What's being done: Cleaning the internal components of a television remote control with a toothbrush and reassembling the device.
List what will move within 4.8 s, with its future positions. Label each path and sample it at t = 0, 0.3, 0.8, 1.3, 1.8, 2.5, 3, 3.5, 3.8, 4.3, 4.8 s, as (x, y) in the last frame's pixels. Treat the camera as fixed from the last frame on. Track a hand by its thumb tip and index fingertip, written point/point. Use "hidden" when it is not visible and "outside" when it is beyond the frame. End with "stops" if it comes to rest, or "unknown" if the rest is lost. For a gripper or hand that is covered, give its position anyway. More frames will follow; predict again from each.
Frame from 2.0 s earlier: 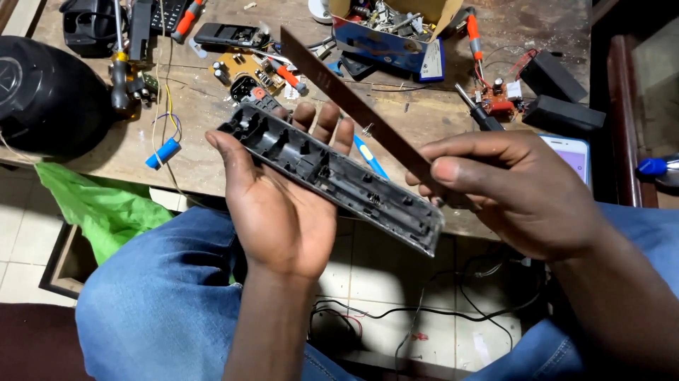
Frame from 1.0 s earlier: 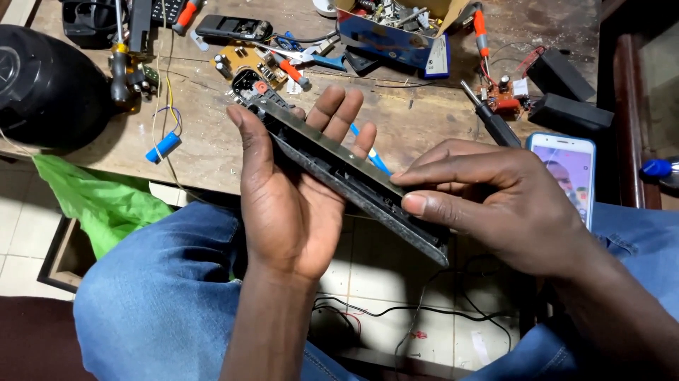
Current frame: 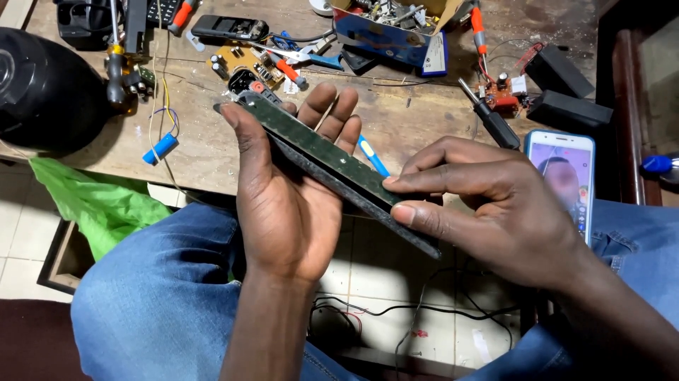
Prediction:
dark gray remote back casing: (331, 181) (327, 180) (311, 174) (312, 188) (320, 191) (325, 199) (324, 201) (320, 204) (320, 208) (315, 210) (318, 216)
long green circuit board: (331, 156) (323, 156) (317, 162) (315, 178) (321, 183) (322, 185) (320, 186) (317, 190) (317, 192) stops
left hand: (228, 113)/(296, 106) (223, 115)/(301, 100) (232, 121)/(295, 107) (256, 116)/(268, 124) (259, 115)/(269, 127) (278, 120)/(278, 128) (285, 125)/(280, 132) (282, 126)/(279, 133) (289, 126)/(283, 131) (288, 127)/(282, 136) (287, 126)/(284, 139)
right hand: (398, 215)/(387, 187) (394, 224)/(382, 188) (378, 248)/(358, 197) (414, 195)/(381, 176) (419, 212)/(393, 188) (415, 210)/(394, 201) (411, 217)/(392, 205) (409, 230)/(383, 228) (402, 243)/(383, 233) (401, 264)/(378, 244) (396, 259)/(374, 240)

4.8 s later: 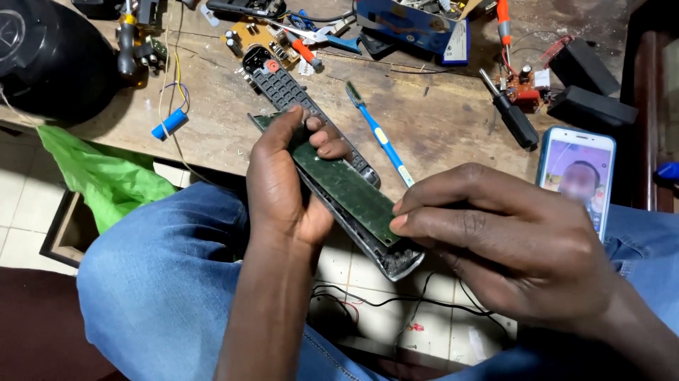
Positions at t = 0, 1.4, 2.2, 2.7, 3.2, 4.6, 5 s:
dark gray remote back casing: (333, 200) (315, 198) (349, 111) (383, 120) (363, 122) (285, 136) (261, 143)
long green circuit board: (333, 180) (320, 189) hidden hidden hidden hidden (270, 138)
left hand: (304, 107)/(300, 120) (265, 101)/(280, 119) (272, 90)/(271, 73) (307, 104)/(307, 95) (299, 100)/(286, 98) (295, 108)/(303, 109) (269, 99)/(282, 102)
right hand: (415, 247)/(393, 226) (386, 278)/(375, 231) (495, 147)/(475, 118) (527, 136)/(498, 106) (512, 142)/(487, 114) unknown

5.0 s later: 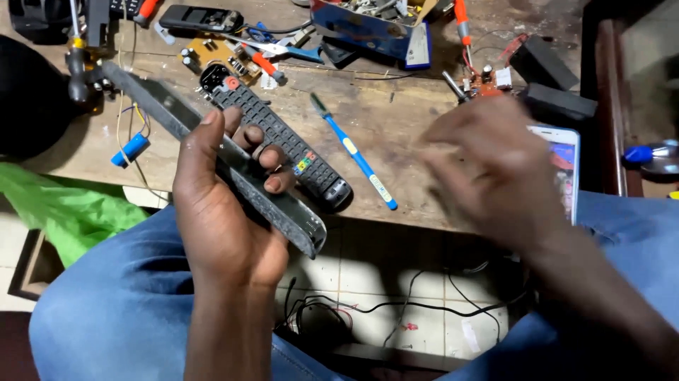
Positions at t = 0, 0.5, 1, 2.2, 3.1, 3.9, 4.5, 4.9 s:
dark gray remote back casing: (212, 162) (194, 156) (215, 156) (299, 142) (305, 153) stops
long green circuit board: (221, 157) (209, 156) (227, 154) (309, 137) (318, 148) stops
black remote front casing with keypad: (276, 137) (276, 139) (290, 123) (340, 116) (344, 126) (344, 133) stops
left hand: (213, 116)/(232, 118) (201, 115)/(220, 120) (260, 121)/(241, 124) (374, 161)/(346, 141) (372, 163)/(353, 156) (370, 165)/(352, 159) stops
right hand: (417, 154)/(426, 141) (347, 208)/(335, 202) (382, 184)/(363, 176) (388, 175)/(367, 167) (389, 174)/(369, 178) (387, 176)/(369, 181) (386, 177)/(367, 180) (379, 184)/(365, 177)

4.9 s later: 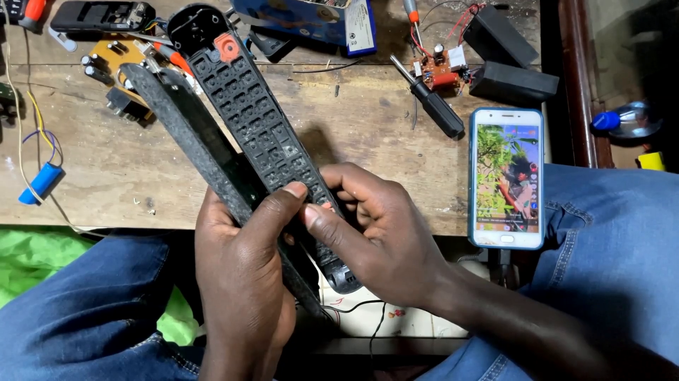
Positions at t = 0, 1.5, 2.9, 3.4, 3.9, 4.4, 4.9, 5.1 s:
dark gray remote back casing: (221, 185) (122, 194) (269, 206) stops
long green circuit board: (236, 177) (127, 185) (278, 197) stops
black remote front casing with keypad: (265, 148) (277, 222) (314, 146) (312, 146) (308, 146) (304, 146) (296, 144) (298, 144)
left hand: (298, 186)/(280, 175) (176, 159)/(171, 154) (226, 157)/(292, 155) (228, 159)/(296, 157) (230, 159)/(298, 157) (230, 160)/(295, 155) (232, 159)/(297, 149) (232, 160)/(302, 168)
right hand: (304, 212)/(291, 202) (313, 220)/(253, 237) (341, 163)/(296, 136) (340, 166)/(296, 150) (337, 167)/(297, 166) (337, 170)/(298, 164) (331, 179)/(305, 129) (328, 181)/(309, 129)

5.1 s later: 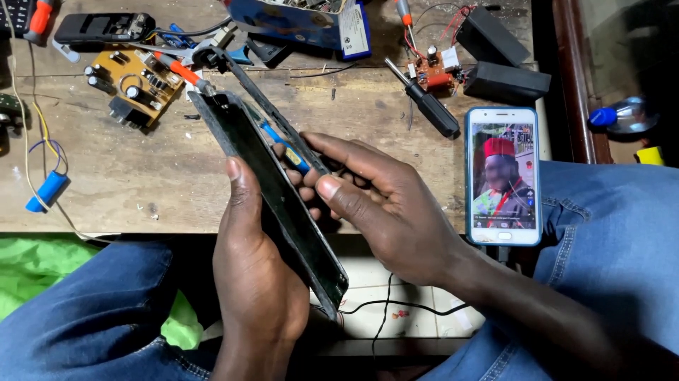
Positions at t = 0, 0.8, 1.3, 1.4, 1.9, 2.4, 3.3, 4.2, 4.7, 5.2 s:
dark gray remote back casing: (267, 205) (264, 201) (265, 202) (265, 202) (263, 202) (261, 199) (252, 207) (221, 243) (218, 244) (229, 248)
black remote front casing with keypad: (294, 148) (293, 156) (293, 161) (292, 162) (293, 167) (289, 184) (268, 193) (225, 227) (221, 229) (232, 235)
left hand: (230, 165)/(300, 171) (232, 163)/(288, 159) (240, 162)/(283, 141) (240, 161)/(283, 143) (236, 161)/(286, 149) (234, 161)/(272, 143) (211, 169)/(252, 135) (60, 185)/(135, 148) (56, 196)/(113, 160) (72, 178)/(125, 173)
right hand: (324, 184)/(305, 133) (317, 189)/(299, 138) (318, 191)/(299, 141) (317, 192)/(297, 142) (313, 194)/(293, 145) (299, 217)/(286, 153) (283, 264)/(274, 167) (264, 296)/(261, 210) (271, 276)/(264, 207) (272, 279)/(259, 201)

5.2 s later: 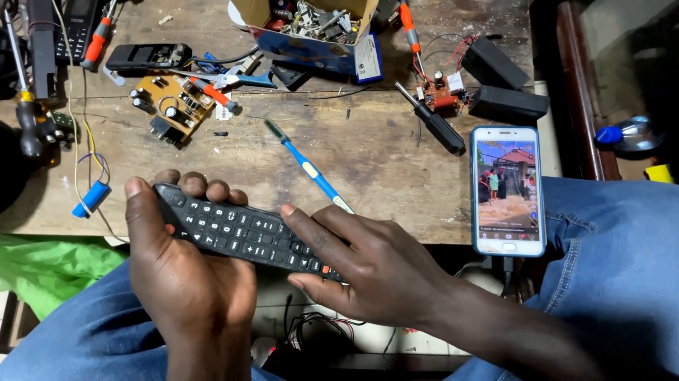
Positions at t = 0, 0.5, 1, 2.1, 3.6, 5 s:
dark gray remote back casing: (258, 249) (253, 243) (249, 246) (284, 208) (298, 190) (220, 161)
black remote front casing with keypad: (261, 237) (257, 236) (254, 236) (281, 211) (294, 196) (216, 175)
left hand: (133, 184)/(174, 181) (153, 172)/(180, 186) (159, 173)/(176, 184) (243, 172)/(235, 159) (326, 198)/(288, 163) (324, 196)/(255, 155)
right hand: (294, 279)/(285, 208) (294, 276)/(284, 207) (296, 275)/(287, 205) (323, 224)/(305, 201) (341, 207)/(327, 211) (345, 204)/(336, 180)

